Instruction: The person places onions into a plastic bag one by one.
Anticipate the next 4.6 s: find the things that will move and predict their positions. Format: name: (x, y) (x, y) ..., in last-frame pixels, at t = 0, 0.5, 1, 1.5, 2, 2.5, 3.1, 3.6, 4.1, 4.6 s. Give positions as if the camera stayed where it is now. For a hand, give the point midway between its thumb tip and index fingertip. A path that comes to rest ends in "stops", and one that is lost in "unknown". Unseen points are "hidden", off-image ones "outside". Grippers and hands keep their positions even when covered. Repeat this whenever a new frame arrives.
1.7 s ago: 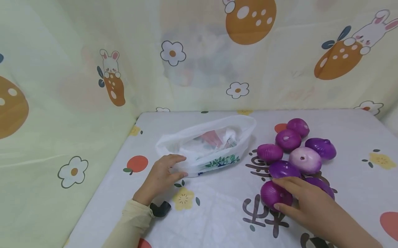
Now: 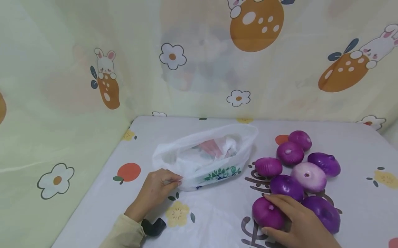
round magenta onion: (268, 213) (268, 213) (267, 210) (261, 199) (247, 172) (226, 160) (209, 155) (202, 160) (201, 166) (200, 170)
right hand: (265, 211) (264, 209) (265, 207) (258, 196) (245, 172) (227, 159) (210, 154) (204, 158) (203, 162) (203, 167)

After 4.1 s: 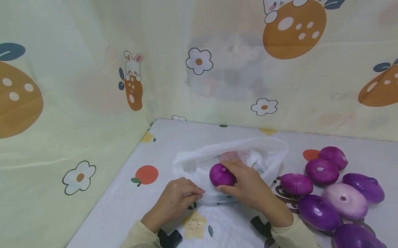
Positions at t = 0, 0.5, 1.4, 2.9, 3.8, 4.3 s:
right hand: (224, 172) (223, 177) (224, 179) (243, 177) (303, 194) (349, 217)

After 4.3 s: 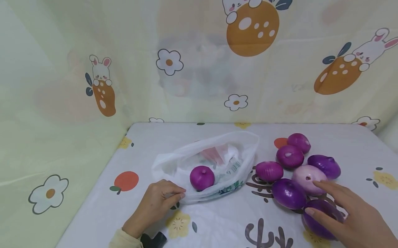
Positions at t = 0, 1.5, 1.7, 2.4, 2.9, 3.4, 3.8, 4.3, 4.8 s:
large dark purple onion: (322, 218) (324, 219) (324, 218) (324, 218) (325, 217) (320, 212) (309, 202) (283, 185) (256, 171)
right hand: (313, 192) (317, 213) (318, 213) (320, 214) (322, 212) (316, 204) (305, 195) (282, 182) (257, 169)

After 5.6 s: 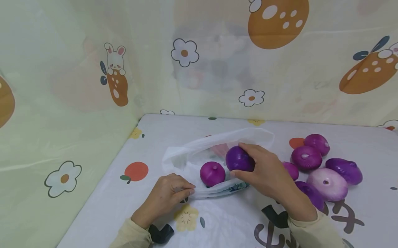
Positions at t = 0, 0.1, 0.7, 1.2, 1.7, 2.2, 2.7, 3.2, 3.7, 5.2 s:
large dark purple onion: (240, 160) (239, 160) (236, 164) (234, 166) stops
glossy violet onion: (312, 195) (312, 195) (312, 195) (312, 195) (312, 195) (312, 195) (312, 195) (312, 195) hidden (303, 198)
right hand: (241, 156) (240, 156) (237, 161) (236, 163) (235, 165) (235, 166) (235, 166) (238, 165) (269, 169) (300, 192)

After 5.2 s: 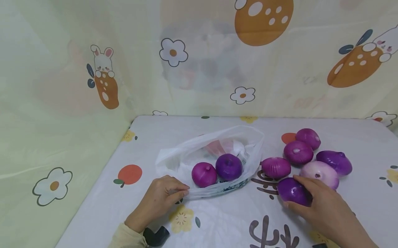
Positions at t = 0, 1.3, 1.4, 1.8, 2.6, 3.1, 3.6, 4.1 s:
glossy violet onion: (295, 192) (295, 193) (295, 193) (295, 192) (265, 175) (221, 158) (191, 155) (182, 159)
right hand: (293, 187) (293, 187) (293, 188) (293, 188) (265, 173) (222, 156) (195, 152) (186, 157)

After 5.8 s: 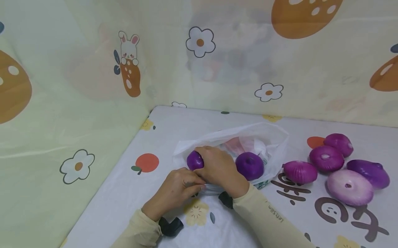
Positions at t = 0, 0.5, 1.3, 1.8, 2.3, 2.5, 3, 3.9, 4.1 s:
right hand: (202, 159) (201, 159) (262, 154) (297, 165) stops

